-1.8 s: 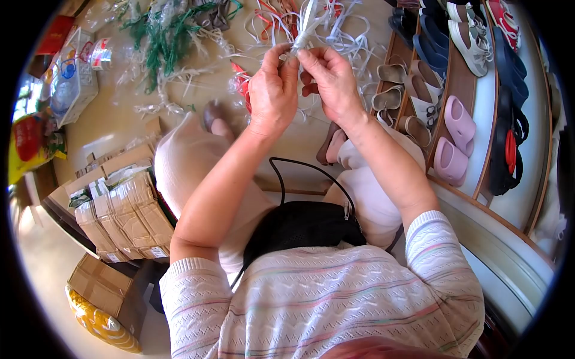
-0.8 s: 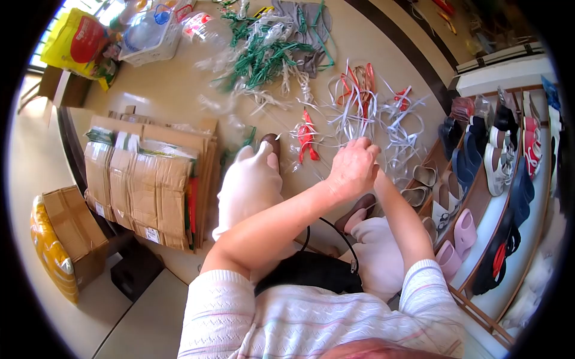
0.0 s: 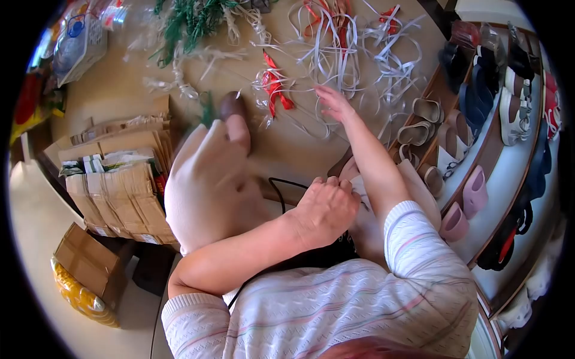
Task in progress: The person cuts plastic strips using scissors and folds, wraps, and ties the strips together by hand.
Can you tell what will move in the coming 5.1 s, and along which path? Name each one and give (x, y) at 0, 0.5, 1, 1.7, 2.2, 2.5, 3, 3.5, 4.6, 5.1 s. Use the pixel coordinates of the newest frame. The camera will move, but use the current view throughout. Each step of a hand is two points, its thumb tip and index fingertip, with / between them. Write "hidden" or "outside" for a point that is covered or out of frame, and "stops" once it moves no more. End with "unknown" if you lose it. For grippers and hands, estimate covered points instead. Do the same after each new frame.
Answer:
long white plastic strip: hidden (367, 98) (449, 233) (327, 115) (438, 151) (395, 115) (384, 82) (410, 108) (410, 132) (376, 115)
left hand: (341, 210)/(342, 204) (346, 142)/(348, 113) (342, 155)/(336, 147) (293, 48)/(350, 57) (424, 163)/(391, 190) (378, 94)/(366, 91) (295, 37)/(289, 32) (398, 107)/(395, 96) (391, 145)/(386, 151) (379, 116)/(370, 122)
right hand: (317, 89)/(314, 88) (383, 61)/(377, 48) unknown

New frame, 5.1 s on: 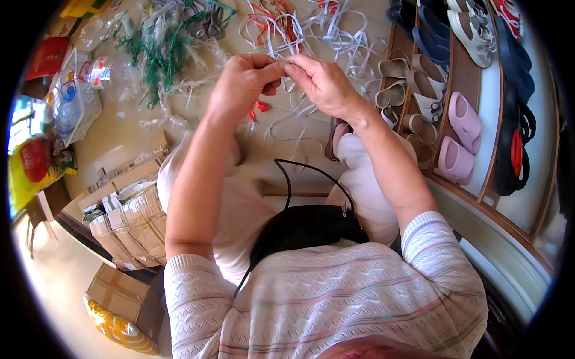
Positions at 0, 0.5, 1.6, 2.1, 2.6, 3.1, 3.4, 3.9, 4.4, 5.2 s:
long white plastic strip: (284, 66) (296, 49) (291, 53) (299, 45) (244, 54) (250, 62) (252, 94) (251, 74) (282, 72) (293, 55)
left hand: (285, 65)/(285, 74) (285, 55)/(295, 59) (289, 55)/(297, 71) (287, 62)/(286, 73) (220, 29)/(229, 33) (208, 20)/(231, 44) (211, 18)/(237, 41) (202, 18)/(223, 41) (274, 77)/(273, 77) (293, 54)/(303, 62)
right hand: (287, 70)/(287, 70) (306, 45)/(292, 51) (301, 45)/(280, 46) (338, 26)/(324, 26) (286, 57)/(271, 58) (279, 63)/(265, 57) (254, 98)/(251, 104) (264, 78)/(267, 95) (286, 70)/(291, 83) (297, 41)/(275, 50)

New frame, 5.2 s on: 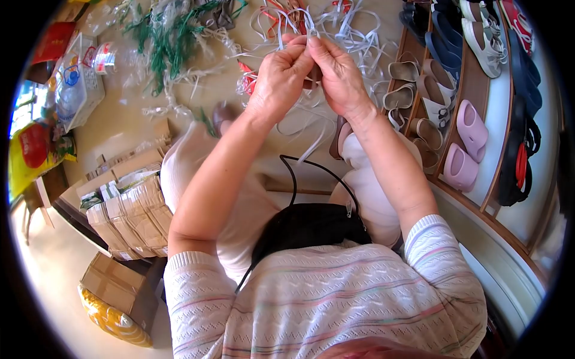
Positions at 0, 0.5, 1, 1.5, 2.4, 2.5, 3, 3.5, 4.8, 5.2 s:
long white plastic strip: (313, 49) (348, 79) (302, 84) (310, 75) (344, 61) (344, 61) (348, 72) (342, 66) (318, 39) (326, 62)
left hand: (313, 49)/(322, 58) (341, 104)/(331, 104) (307, 90)/(300, 83) (291, 47)/(290, 48) (344, 76)/(343, 93) (346, 75)/(345, 95) (355, 85)/(346, 90) (341, 84)/(335, 97) (300, 51)/(306, 62) (316, 57)/(322, 57)
right hand: (319, 36)/(294, 43) (373, 17)/(359, 27) (296, 62)/(291, 81) (312, 55)/(303, 85) (359, 20)/(340, 31) (360, 19)/(342, 29) (365, 16)/(349, 33) (365, 19)/(347, 33) (326, 37)/(311, 45) (336, 28)/(317, 43)

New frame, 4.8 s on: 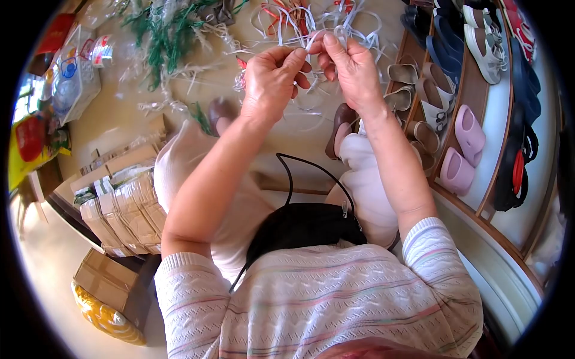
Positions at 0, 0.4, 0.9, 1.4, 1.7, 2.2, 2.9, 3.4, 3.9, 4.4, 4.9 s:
long white plastic strip: (322, 38) (329, 62) (334, 62) (317, 83) (322, 43) (331, 43) (327, 51) (326, 63) (307, 81) (291, 55) (321, 32)
left hand: (303, 50)/(308, 60) (319, 56)/(324, 56) (341, 73)/(334, 92) (305, 90)/(300, 83) (295, 44)/(298, 48) (313, 65)/(309, 69) (329, 74)/(315, 79) (310, 87)/(296, 89) (312, 66)/(299, 71) (288, 22)/(299, 32) (313, 32)/(310, 33)
right hand: (331, 36)/(314, 44) (342, 28)/(321, 42) (345, 26)/(328, 39) (307, 100)/(297, 77) (320, 55)/(312, 70) (334, 29)/(305, 34) (334, 32)/(317, 49) (352, 30)/(345, 13) (311, 85)/(305, 86) (282, 62)/(277, 74) (311, 37)/(298, 50)

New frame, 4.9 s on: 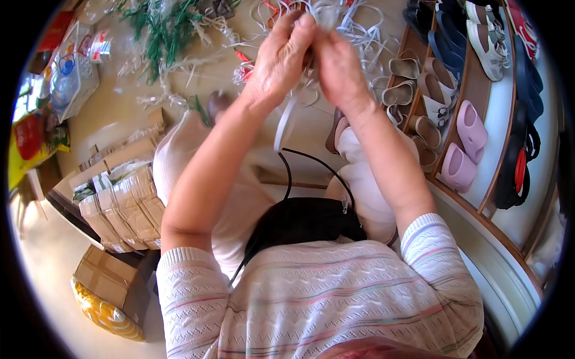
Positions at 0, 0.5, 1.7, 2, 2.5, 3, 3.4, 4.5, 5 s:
long white plastic strip: (322, 22) (326, 42) (308, 89) (313, 63) (323, 27) (326, 27) (325, 44) (317, 72) (313, 40)
left hand: (314, 21)/(310, 23) (331, 57)/(327, 61) (306, 91)/(299, 89) (308, 62)/(298, 70) (287, 21)/(298, 24) (316, 49)/(310, 19) (330, 64)/(329, 66) (306, 80)/(310, 74) (297, 39)/(301, 31)
right hand: (311, 27)/(298, 40) (337, 16)/(314, 22) (305, 99)/(298, 70) (310, 77)/(310, 80) (319, 34)/(303, 47) (323, 28)/(302, 43) (336, 18)/(321, 36) (306, 92)/(294, 73) (293, 62)/(293, 57)

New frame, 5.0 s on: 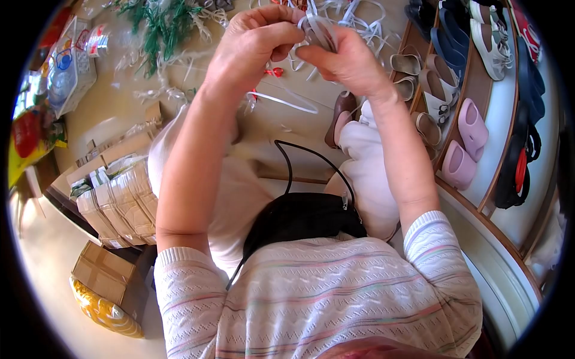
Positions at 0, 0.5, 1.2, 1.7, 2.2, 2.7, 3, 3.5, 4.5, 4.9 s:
long white plastic strip: (317, 32) (308, 36) (306, 38) (331, 40) (337, 43) (333, 44) (319, 70) (324, 39) (314, 69) (348, 21)
left hand: (301, 31)/(304, 22) (297, 12)/(303, 15) (304, 19)/(308, 19) (324, 24)/(339, 40) (348, 62)/(330, 76) (334, 66)/(313, 71) (315, 91)/(300, 92) (305, 35)/(303, 38) (312, 55)/(301, 57) (337, 73)/(327, 77)
right hand: (296, 54)/(296, 49) (280, 61)/(287, 63) (272, 62)/(281, 67) (332, 7)/(321, 22) (341, 16)/(320, 24) (343, 14)/(324, 18) (324, 73)/(314, 45) (340, 62)/(345, 81) (318, 86)/(323, 79) (344, 38)/(345, 30)

